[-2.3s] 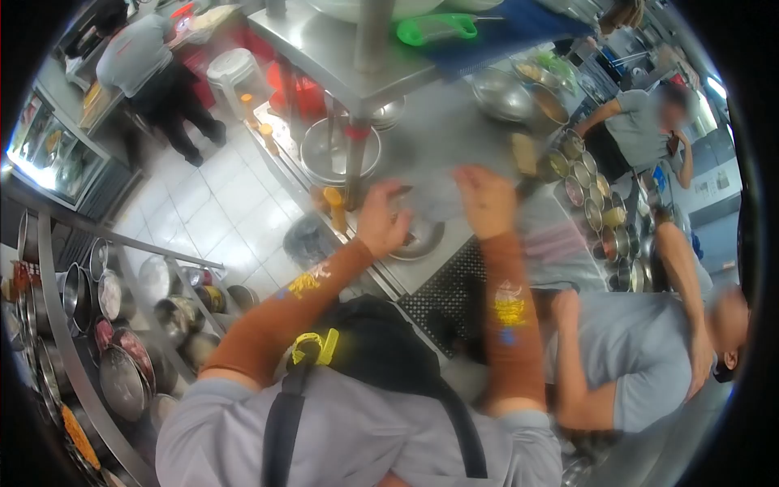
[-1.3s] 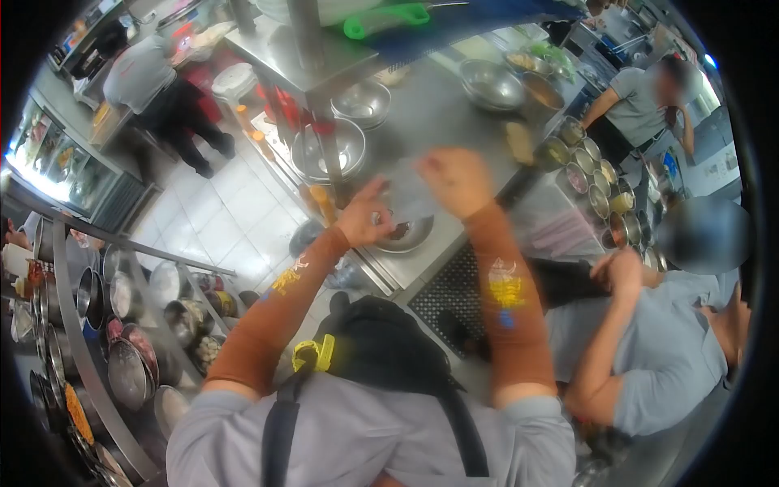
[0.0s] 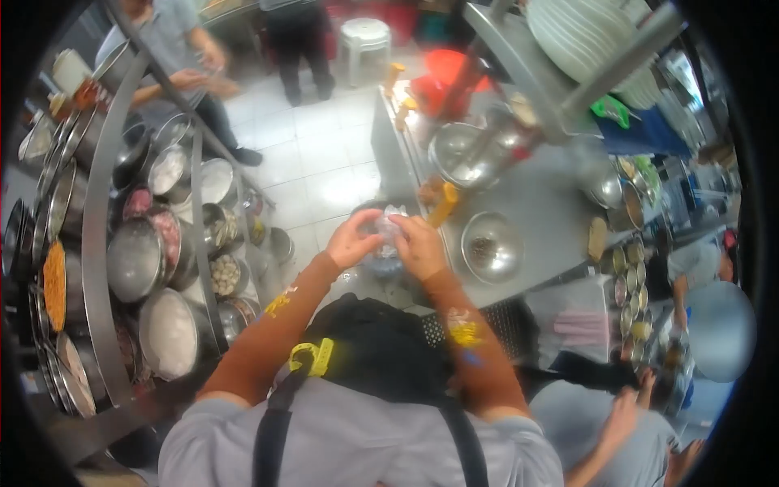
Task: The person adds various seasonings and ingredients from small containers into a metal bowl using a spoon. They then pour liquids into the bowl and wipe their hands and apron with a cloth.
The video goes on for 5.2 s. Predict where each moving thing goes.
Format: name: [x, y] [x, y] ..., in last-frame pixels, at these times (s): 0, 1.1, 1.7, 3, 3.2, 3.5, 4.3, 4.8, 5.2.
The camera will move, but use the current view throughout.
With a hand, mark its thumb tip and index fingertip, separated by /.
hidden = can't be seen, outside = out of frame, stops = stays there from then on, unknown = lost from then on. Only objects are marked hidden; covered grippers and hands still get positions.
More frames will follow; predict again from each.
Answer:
small steel bowl with spices: [492, 247] [492, 247] [492, 247] [492, 247] [492, 247] [492, 247] [492, 247] [485, 240] [472, 378]
round translucent plastic spice tub: hidden hidden hidden hidden hidden hidden [395, 417] [430, 301] [491, 379]
round translucent plastic lid: hidden hidden hidden hidden hidden hidden [399, 413] [432, 299] [492, 379]
left hand: [382, 238]/[380, 215] [281, 396]/[273, 386] unknown
right hand: [400, 236]/[395, 216] [333, 329]/[342, 324] [357, 365]/[363, 357] unknown

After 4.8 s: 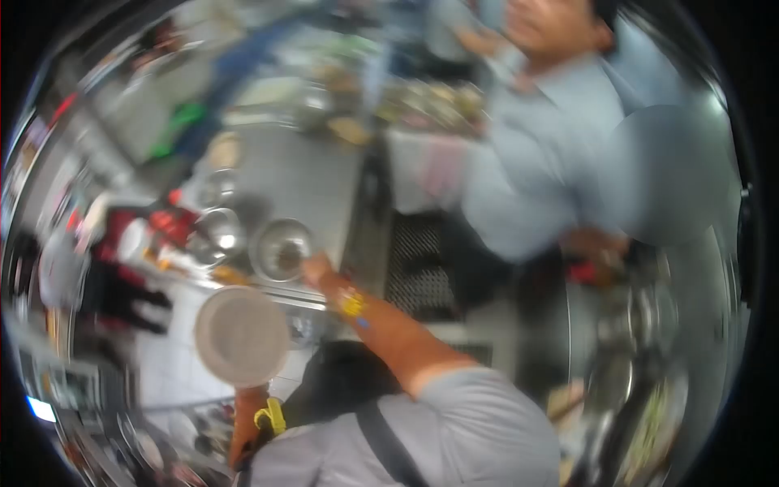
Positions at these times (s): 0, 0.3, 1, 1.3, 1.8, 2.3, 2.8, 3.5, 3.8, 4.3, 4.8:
small steel bowl with spices: [282, 251] [386, 312] [580, 483] [601, 426] [617, 393] stops
round translucent plastic spice tub: [242, 337] [322, 318] [570, 427] [576, 406] [585, 395] [599, 438] [605, 444] [606, 437] [609, 436] [615, 429] [603, 460]
round translucent plastic lid: [242, 335] [324, 316] [571, 426] [577, 405] [586, 396] [602, 438] [608, 443] [610, 435] [613, 434] [619, 429] [607, 462]
left hand: [229, 347]/[243, 315] [308, 303]/[352, 296] [587, 402]/[590, 416] [585, 390]/[586, 394] [594, 360]/[598, 378] [598, 410]/[605, 416] [600, 426]/[610, 425] [602, 425]/[611, 419] [605, 427]/[616, 417] [609, 414]/[620, 413] [611, 426]/[611, 437]
right hand: [305, 274]/[307, 272] [404, 340]/[401, 335] outside [594, 447]/[590, 446] [618, 400]/[610, 401] [640, 412]/[628, 417] [645, 424]/[630, 430] [640, 417]/[628, 419] [643, 417]/[627, 423] [647, 410]/[638, 415] [632, 428]/[633, 436]

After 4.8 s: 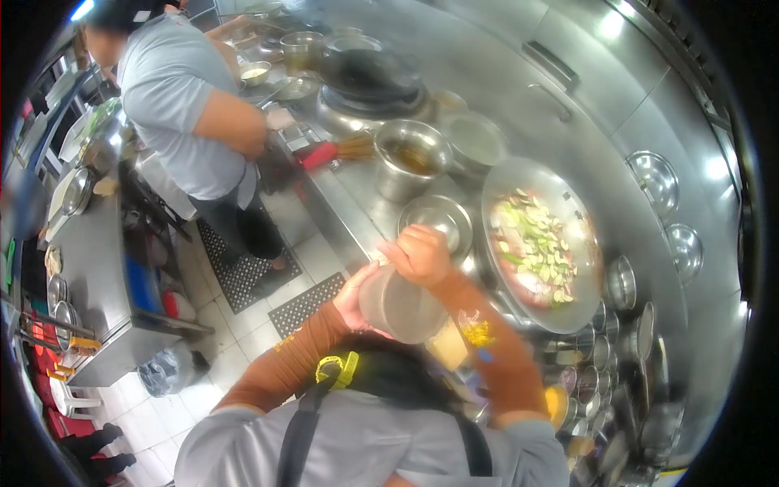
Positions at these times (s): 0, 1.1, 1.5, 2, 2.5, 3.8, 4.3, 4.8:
round translucent plastic spice tub: [399, 304] [394, 284] [380, 252] [387, 242] [388, 245] [381, 237] [380, 224] [365, 223]
round translucent plastic lid: [411, 303] [443, 225] [417, 227] [427, 226] [450, 244] [409, 218] [399, 199] [385, 202]
left hand: [375, 261]/[406, 273] [354, 248]/[394, 252] [347, 230]/[382, 231] [354, 219]/[386, 225] [364, 225]/[390, 232] [353, 214]/[383, 220] [352, 201]/[380, 207] [337, 203]/[366, 207]
right hand: [385, 245]/[407, 254] [414, 210]/[429, 223] [398, 231]/[403, 229] [395, 233]/[397, 234] [427, 249]/[427, 249] [376, 231]/[380, 233] [403, 208]/[402, 209] [435, 225]/[440, 225]

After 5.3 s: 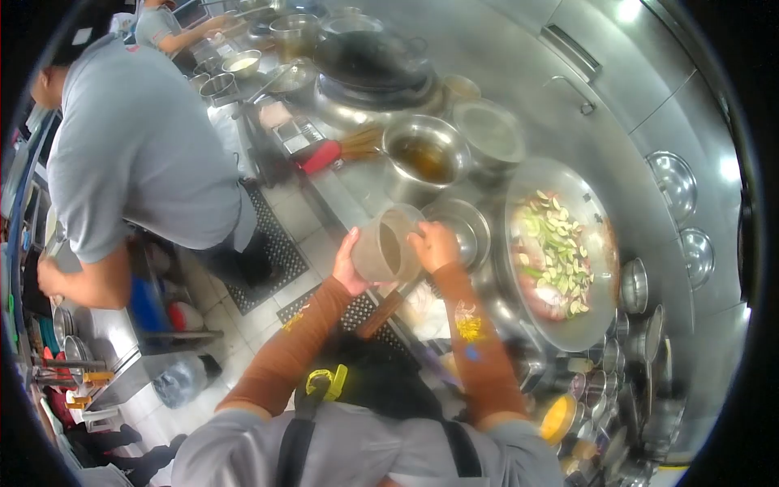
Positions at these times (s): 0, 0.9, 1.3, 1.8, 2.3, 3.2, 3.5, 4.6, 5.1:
round translucent plastic spice tub: [385, 248] [394, 235] [390, 239] [379, 259] [375, 296] [188, 413] hidden hidden hidden
round translucent plastic lid: [405, 223] hidden hidden [453, 220] [402, 280] [178, 398] hidden hidden hidden
left hand: [353, 227]/[386, 229] [365, 216]/[394, 219] [357, 222]/[386, 223] [338, 243]/[380, 240] [336, 277]/[380, 273] [162, 436]/[174, 397] unknown
right hand: [410, 236]/[420, 231] [446, 236]/[449, 235] [449, 242]/[458, 235] [460, 229]/[463, 222] [392, 284]/[397, 242] [213, 358]/[183, 323] [209, 421]/[188, 407] [236, 418]/[219, 405] [294, 358]/[281, 338]

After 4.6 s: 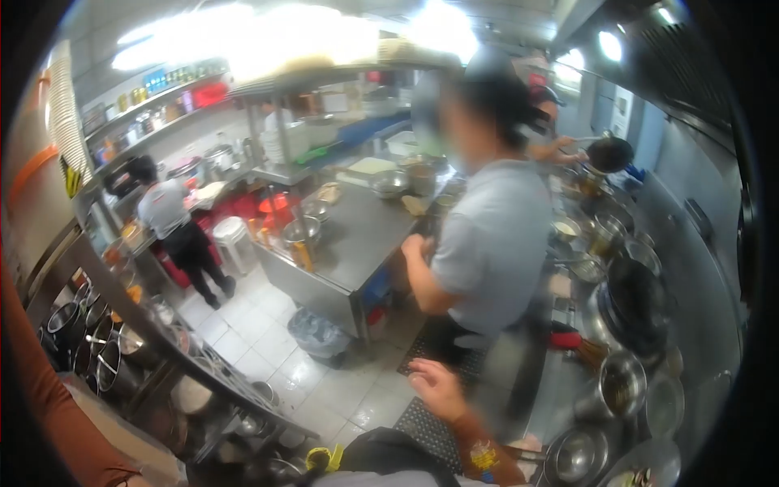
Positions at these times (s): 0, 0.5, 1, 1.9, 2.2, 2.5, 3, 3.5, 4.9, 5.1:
right hand: [415, 379]/[415, 365] [486, 394]/[490, 381] [543, 428]/[548, 423] outside unknown

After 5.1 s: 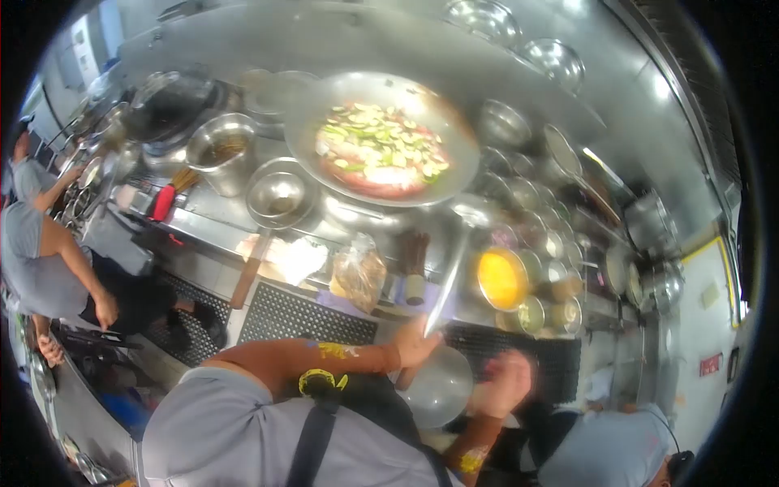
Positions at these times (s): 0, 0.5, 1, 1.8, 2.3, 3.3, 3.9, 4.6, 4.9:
long steel ladle with wooden handle: [447, 287] [332, 159] [242, 99] [235, 77] [279, 99] [428, 264] [404, 261] [408, 261] [420, 258]
left hand: [440, 332]/[435, 326] [310, 209]/[322, 188] [242, 108]/[242, 115] [229, 67]/[234, 72] [254, 92]/[279, 108] [417, 283]/[413, 291] [399, 287]/[397, 288] [396, 296]/[396, 284] [413, 301]/[411, 267]
right hand: [513, 357]/[511, 351] [479, 303]/[477, 297] [419, 248]/[419, 246] [399, 251]/[397, 249] [436, 268]/[433, 266] [458, 251]/[457, 251] [434, 254]/[431, 253] [438, 251]/[438, 248] [430, 270]/[425, 273]

